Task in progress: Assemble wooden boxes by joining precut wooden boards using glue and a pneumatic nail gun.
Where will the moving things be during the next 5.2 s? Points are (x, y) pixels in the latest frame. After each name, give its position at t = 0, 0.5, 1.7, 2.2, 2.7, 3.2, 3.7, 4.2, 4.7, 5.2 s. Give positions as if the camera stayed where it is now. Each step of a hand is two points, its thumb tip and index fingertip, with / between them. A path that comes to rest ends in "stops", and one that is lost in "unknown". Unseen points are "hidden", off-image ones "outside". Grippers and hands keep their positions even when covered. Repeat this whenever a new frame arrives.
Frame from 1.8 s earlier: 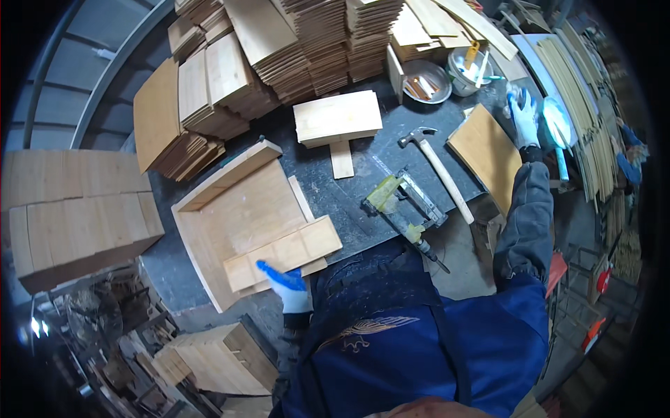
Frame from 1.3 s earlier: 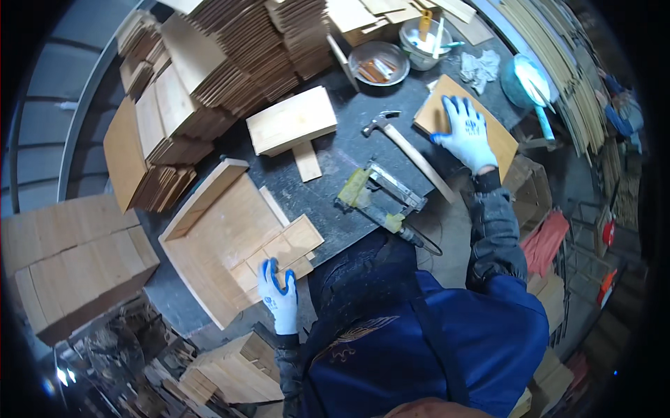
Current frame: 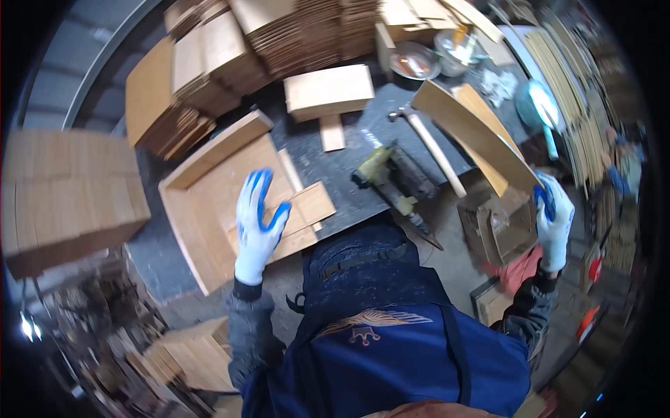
thin brown base panel: (476, 134) (257, 209) (259, 203) (269, 208) (270, 210) (261, 199) stops
short wooden side board: (328, 88) (328, 88) (328, 88) (328, 88) (328, 88) (328, 88) (332, 85) (238, 62) (159, 254) (145, 278)
short wooden side board: hidden hidden hidden hidden hidden hidden hidden (327, 81) (318, 88) (345, 106)
left hand: (283, 207)/(267, 174) (222, 228)/(215, 214) (224, 227)/(220, 221) (226, 235)/(227, 226) (228, 235)/(227, 227) (166, 259)/(150, 231) (334, 108)/(336, 67) (271, 99)/(246, 49) (176, 279)/(153, 255) (150, 291)/(129, 284)
right hand: (539, 194)/(537, 174) (364, 184)/(342, 134) (319, 186)/(325, 178) (334, 184)/(328, 169) (331, 186)/(324, 179) (358, 157)/(355, 135) (360, 203)/(354, 185) (350, 127)/(340, 91) (345, 99)/(322, 68) (368, 96)/(343, 91)

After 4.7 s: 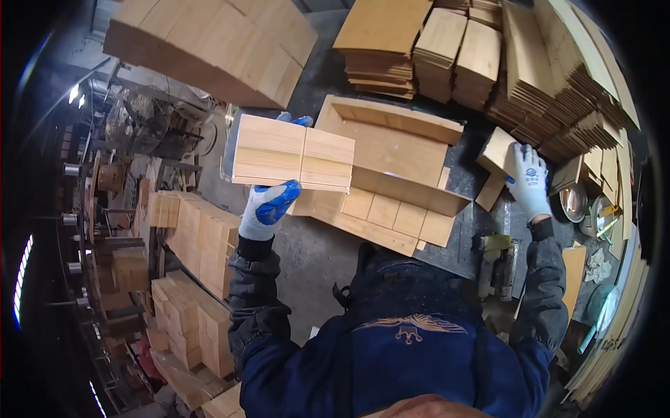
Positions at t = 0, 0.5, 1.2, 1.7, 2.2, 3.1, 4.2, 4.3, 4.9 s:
thin brown base panel: (403, 190) (403, 190) (403, 190) (403, 190) (403, 190) (403, 190) (408, 206) (409, 206) (401, 198)
short wooden side board: (293, 154) (263, 171) (308, 145) (331, 150) (317, 177) (334, 196) (316, 196) (317, 196) (329, 191)
short wooden side board: (507, 153) (518, 200) (355, 185) (377, 170) (517, 232) (498, 231) (475, 242) (474, 245) (467, 239)
left hand: (296, 189)/(285, 149) (275, 182)/(254, 156) (315, 180)/(327, 183) (326, 182)/(324, 161) (323, 190)/(321, 185) (346, 205)/(342, 197) (333, 211)/(336, 196) (335, 213)/(334, 196) (344, 220)/(344, 208)
right hand: (515, 178)/(521, 142) (548, 208)/(534, 184) (408, 163)/(391, 156) (432, 171)/(419, 169) (522, 247)/(527, 240) (495, 251)/(501, 244) (453, 253)/(458, 248) (453, 253)/(458, 248) (446, 252)/(456, 241)

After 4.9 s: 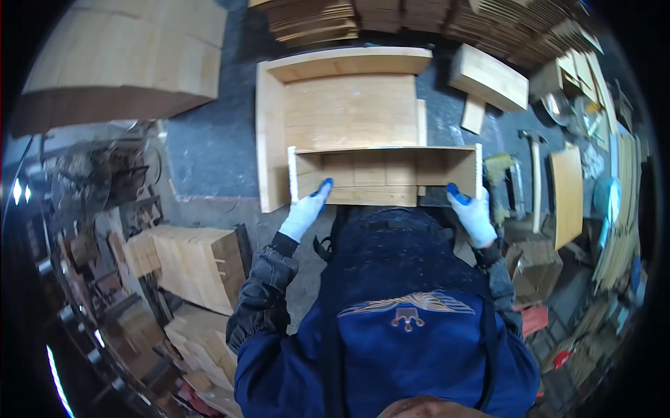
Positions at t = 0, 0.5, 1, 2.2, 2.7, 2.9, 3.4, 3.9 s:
long grooved wooden board: (375, 169) (380, 174) (380, 183) (370, 165) stops
thin brown base panel: (383, 150) (382, 152) (379, 154) (371, 141) stops
short wooden side board: (470, 171) (469, 170) (470, 175) (454, 149) (454, 149) (454, 149) (454, 149) hidden
long plain wooden board: hidden hidden hidden hidden hidden hidden (615, 149) (412, 134)
left hand: (325, 195)/(320, 182) (317, 200)/(313, 183) (336, 196)/(321, 158) (326, 205)/(295, 195) (389, 244)/(362, 221) (423, 232)/(403, 196) (551, 228)/(560, 141) (451, 195)/(472, 173)
right hand: (449, 190)/(455, 175) (452, 195)/(458, 175) (452, 195)/(451, 183) (579, 103)/(591, 87) unknown

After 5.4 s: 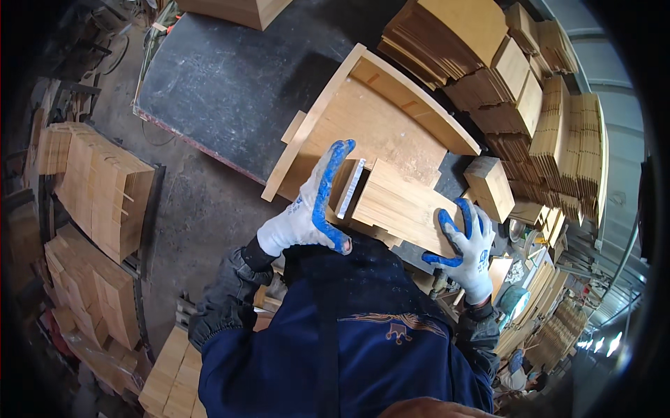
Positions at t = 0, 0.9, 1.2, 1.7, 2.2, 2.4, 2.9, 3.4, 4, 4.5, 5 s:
long grooved wooden board: hidden hidden hidden (386, 187) (385, 191) (385, 192) (392, 190) (423, 197) (435, 201) (429, 199) (408, 193)
thin brown base panel: hidden hidden hidden (393, 189) (406, 205) (409, 206) (413, 202) hidden hidden hidden (458, 201)
short wooden side board: (351, 188) (350, 190) (345, 196) (330, 161) (367, 161) (365, 159) (385, 162) hidden hidden hidden hidden
short wooden side board: hidden hidden hidden (440, 214) (438, 229) (441, 231) (433, 223) (425, 236) (429, 234) (426, 236) (450, 229)
long plain wooden board: (410, 210) (399, 210) (392, 212) (385, 214) (382, 245) (383, 250) (391, 235) (441, 230) (445, 233) (443, 233) (456, 225)
left hand: (351, 256)/(345, 148) (371, 234)/(353, 160) (361, 220)/(349, 162) (321, 201)/(306, 157) (284, 214)/(271, 208) (280, 215)/(265, 209) (307, 202)/(294, 192) (421, 263)/(459, 214) (425, 261)/(466, 222) (421, 262)/(449, 220) (436, 241)/(486, 200)
right hand: (430, 257)/(442, 216) (423, 249)/(431, 214) (425, 254)/(427, 218) (467, 255)/(500, 226) (463, 255)/(466, 231) (463, 256)/(467, 232) (461, 254)/(459, 230) (448, 262)/(470, 219) (451, 264)/(466, 236) (454, 258)/(475, 219) (473, 255)/(480, 214)

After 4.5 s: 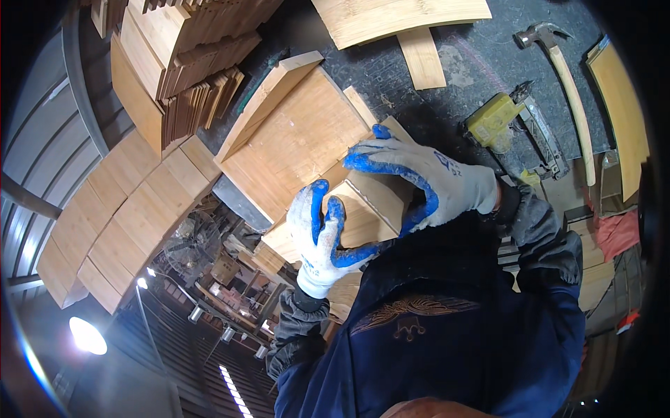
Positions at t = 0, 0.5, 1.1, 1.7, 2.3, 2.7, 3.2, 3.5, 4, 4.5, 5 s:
long grooved wooden board: (333, 173) (315, 177) (302, 179) (319, 168) (340, 160) (365, 150) (359, 150) (357, 149) hidden hidden hidden
thin brown base panel: hidden (281, 218) (313, 193) (331, 188) (353, 182) (382, 175) (375, 171) (360, 164) (337, 178) (307, 197) (325, 196)
short wooden side board: hidden hidden (281, 214) (291, 213) (303, 211) (316, 209) (313, 205) (310, 199) hidden hidden hidden
short wooden side board: (382, 196) (382, 178) (361, 155) (365, 151) (406, 134) (448, 120) (446, 116) (444, 100) (417, 120) (361, 163) (371, 164)
long plain wooden board: (343, 223) (323, 224) (348, 223) (359, 229) (382, 228) (408, 225) (404, 215) (392, 188) (302, 247) (336, 219) (343, 220)
green pneumatic nail gun: (508, 127) (508, 127) (508, 127) (508, 127) (508, 127) (508, 127) (508, 127) (508, 127) (516, 123) (569, 249) (447, 265)
left hand: (377, 243)/(338, 200) (330, 247)/(253, 243) (296, 244)/(303, 235) (283, 217)/(294, 194) (301, 212)/(307, 196) (312, 215)/(315, 201) (325, 219)/(323, 207) (332, 237)/(328, 228) (300, 249)/(272, 168) (365, 214)/(393, 138) (374, 207)/(391, 158)
right hand: (398, 227)/(358, 168) (399, 224)/(385, 120) (382, 223)/(406, 157) (410, 87)/(373, 71) (427, 117)/(423, 81) (462, 76)/(461, 72) (447, 102)/(443, 82) (478, 131)/(480, 78) (497, 151)/(516, 108) (530, 286)/(562, 244) (413, 316)/(430, 276)

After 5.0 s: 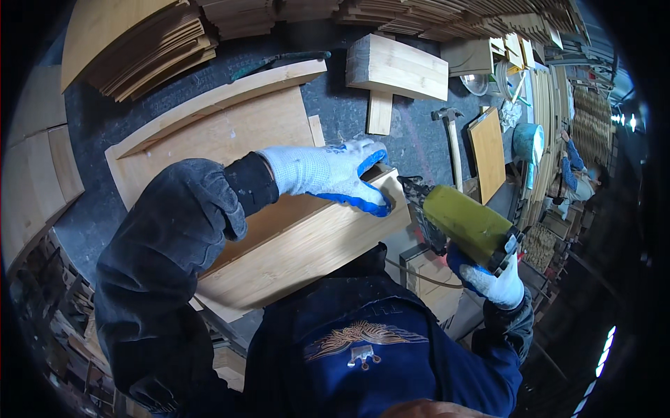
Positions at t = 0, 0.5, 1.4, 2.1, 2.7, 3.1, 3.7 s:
thin brown base panel: (274, 222) (269, 222) (266, 218) (269, 227) (261, 233) (279, 219) (290, 206)
short wooden side board: hidden hidden hidden hidden (218, 280) (223, 289) (231, 288)
short wooden side board: (378, 170) (375, 172) (373, 168) (349, 189) (321, 214) (307, 205) (315, 192)
long plain wooden board: (306, 246) (304, 245) (304, 243) (307, 251) (288, 261) (292, 261) (303, 254)
green pneumatic nail gun: (461, 222) (453, 225) (449, 255) (468, 258) (360, 326) (263, 349) (270, 342)
left hand: (379, 208)/(376, 173) (386, 210)/(372, 169) (386, 211)/(368, 172) (359, 181)/(372, 113) (191, 269)/(226, 228) (214, 283)/(262, 270) (222, 279)/(273, 270)
right hand: (459, 265)/(462, 227) (446, 274)/(460, 224) (440, 299)/(461, 253) (465, 290)/(469, 229) (369, 360)/(367, 314) (272, 388)/(283, 335) (276, 390)/(289, 338)

